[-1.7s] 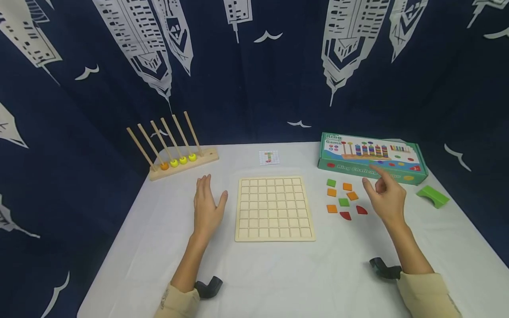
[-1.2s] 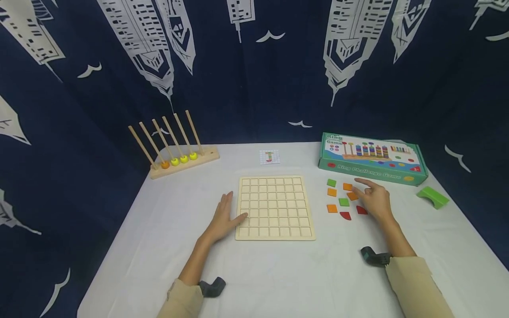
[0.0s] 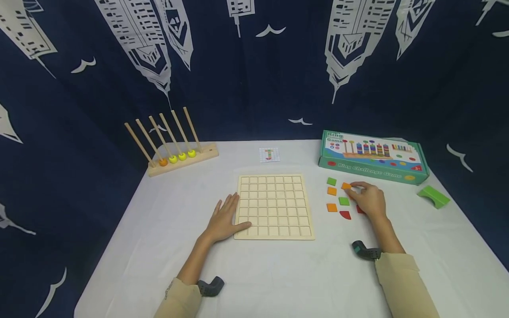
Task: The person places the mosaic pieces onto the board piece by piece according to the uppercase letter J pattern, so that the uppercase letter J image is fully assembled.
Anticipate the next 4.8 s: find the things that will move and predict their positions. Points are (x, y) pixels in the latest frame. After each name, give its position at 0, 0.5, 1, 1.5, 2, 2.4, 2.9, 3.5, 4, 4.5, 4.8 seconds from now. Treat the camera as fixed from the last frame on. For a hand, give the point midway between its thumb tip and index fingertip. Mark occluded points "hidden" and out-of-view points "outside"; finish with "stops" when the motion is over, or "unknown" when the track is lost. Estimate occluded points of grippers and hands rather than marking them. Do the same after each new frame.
orange square tile: (346, 186) (341, 193) (344, 189) (344, 187) (309, 190) (277, 194) (263, 185) stops
right hand: (355, 187) (352, 188) (351, 189) (350, 188) (316, 190) (284, 194) (268, 185) (269, 185) (299, 185) (339, 179) (342, 181)

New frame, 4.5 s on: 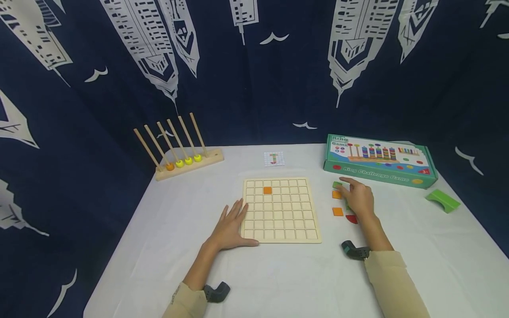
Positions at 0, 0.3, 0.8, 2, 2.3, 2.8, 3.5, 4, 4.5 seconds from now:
green square tile: (337, 185) (337, 185) (339, 186) (286, 192) (279, 189) stops
right hand: (344, 182) (347, 184) (348, 187) (294, 192) (287, 189) (284, 189) (290, 191) (321, 194) (342, 192)

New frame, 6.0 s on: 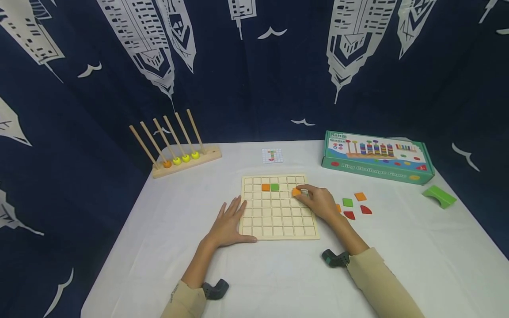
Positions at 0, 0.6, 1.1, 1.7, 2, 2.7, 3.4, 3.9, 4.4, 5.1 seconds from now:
orange square tile: (297, 192) (284, 185) stops
orange square tile: (360, 196) (360, 196) (360, 196) (360, 196) (360, 196) (360, 196) (361, 196) (334, 191) (293, 196) (275, 193)
right hand: (302, 192) (289, 185) (289, 186) (306, 189) (337, 192) (367, 193) (369, 197) (342, 192) (299, 197) (282, 193)

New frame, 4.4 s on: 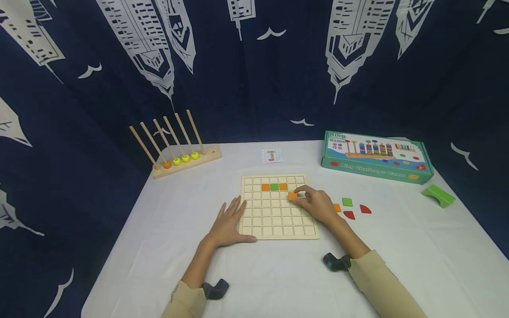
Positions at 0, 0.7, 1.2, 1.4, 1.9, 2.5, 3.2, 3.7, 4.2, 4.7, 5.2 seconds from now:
orange square tile: (293, 196) (275, 193) stops
green square tile: (348, 202) (348, 202) (348, 202) (348, 202) (348, 202) (348, 202) (348, 202) (348, 202) (346, 200) (315, 202) (284, 202)
right hand: (299, 197) (282, 193) (281, 194) (281, 194) (281, 194) (297, 195) (347, 194) (355, 200) (354, 201) (324, 203) (292, 202)

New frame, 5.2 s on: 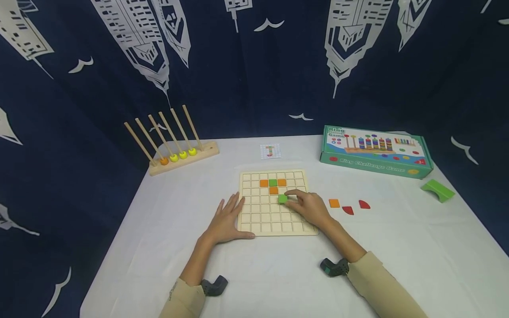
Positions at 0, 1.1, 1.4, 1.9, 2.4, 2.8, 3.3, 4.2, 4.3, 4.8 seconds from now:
orange square tile: (334, 203) (334, 203) (334, 203) (334, 203) (334, 203) (334, 203) (320, 199) (277, 208) stops
right hand: (291, 199) (281, 200) (288, 200) (327, 197) (341, 201) (342, 204) (326, 200) (283, 208) stops

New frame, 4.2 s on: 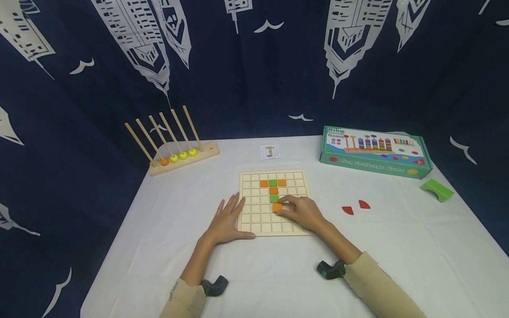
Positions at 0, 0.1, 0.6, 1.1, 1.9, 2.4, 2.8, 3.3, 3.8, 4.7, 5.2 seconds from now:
red quarter-circle tile: (348, 210) (348, 210) (348, 210) (348, 210) (348, 210) (347, 210) (347, 209) (338, 209) (334, 210) (276, 216) (275, 217)
right hand: (283, 208) (281, 208) (281, 207) (280, 208) (302, 206) (347, 205) (354, 211) (346, 209) (339, 210) (280, 217) (280, 217)

